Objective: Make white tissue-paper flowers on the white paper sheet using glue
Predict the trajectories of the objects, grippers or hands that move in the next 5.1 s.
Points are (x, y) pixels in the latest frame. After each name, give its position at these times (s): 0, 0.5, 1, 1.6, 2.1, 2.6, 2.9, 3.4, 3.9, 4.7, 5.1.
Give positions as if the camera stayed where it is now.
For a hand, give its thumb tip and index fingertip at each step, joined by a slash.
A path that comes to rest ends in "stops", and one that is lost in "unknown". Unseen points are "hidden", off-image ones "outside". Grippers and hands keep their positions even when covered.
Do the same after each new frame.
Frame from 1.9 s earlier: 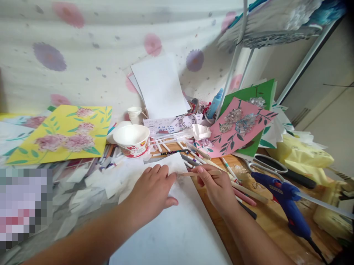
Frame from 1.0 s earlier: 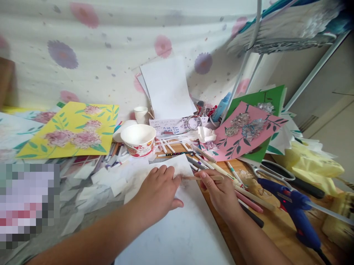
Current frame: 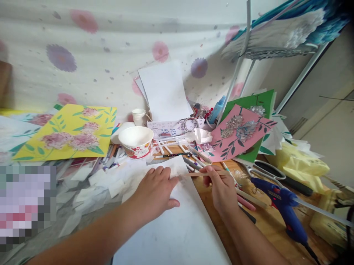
wooden craft stick: (208, 174) (210, 169) (202, 226) (203, 240) (206, 216) (209, 186) (204, 157) (208, 152) (218, 175) (190, 180) (196, 177)
white paper sheet with tissue flowers: (171, 222) (171, 222) (162, 228) (159, 236) (154, 241) (159, 236) stops
small white tissue piece: hidden hidden hidden hidden hidden hidden (144, 172) (158, 168) (178, 193) (180, 198) (181, 197)
left hand: (177, 204)/(178, 183) (126, 173)/(127, 178) outside outside outside (120, 213)/(120, 222) (141, 168)/(148, 164) (156, 171)/(152, 171) (175, 198)/(178, 197) (176, 203)/(179, 201) (178, 198)/(177, 203)
right hand: (206, 166)/(198, 175) (212, 168)/(202, 162) (198, 228)/(191, 213) outside unknown

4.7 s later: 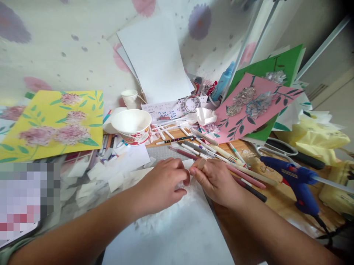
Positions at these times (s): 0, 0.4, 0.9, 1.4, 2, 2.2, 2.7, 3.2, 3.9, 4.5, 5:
wooden craft stick: (197, 168) (203, 163) (208, 165) (207, 171) (207, 168) (208, 166) (210, 167) (201, 168) (205, 169) (206, 170) (207, 168)
left hand: (183, 190)/(186, 187) (184, 185)/(184, 189) (187, 191)/(186, 190) (186, 180)/(187, 183) (186, 184)/(190, 181) (191, 193)/(191, 185) (187, 183)/(188, 187) (188, 183)/(187, 186) (186, 181)/(186, 186) (124, 151)/(127, 154) (111, 163)/(116, 161)
right hand: (191, 170)/(194, 183) (200, 154)/(199, 166) (206, 157)/(204, 169) (204, 164)/(204, 177) (206, 161)/(203, 173) (206, 160)/(203, 171) (208, 159)/(205, 172) (195, 163)/(200, 176) (203, 161)/(203, 174) (205, 159)/(201, 171) unknown

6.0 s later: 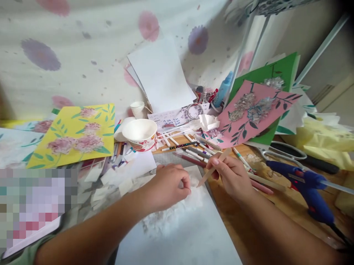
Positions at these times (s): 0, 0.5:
wooden craft stick: (213, 168) (210, 180)
right hand: (213, 159)/(210, 171) (205, 180)/(211, 194)

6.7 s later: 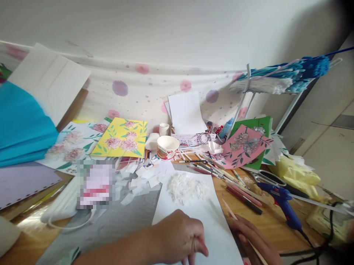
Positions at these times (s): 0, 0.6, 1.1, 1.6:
wooden craft stick: (244, 232) (249, 245) (249, 239) (260, 223)
left hand: (205, 254)/(202, 262) outside unknown
right hand: (239, 239)/(229, 222) (235, 242)/(230, 225) (241, 245)/(233, 223) (255, 232)/(244, 216)

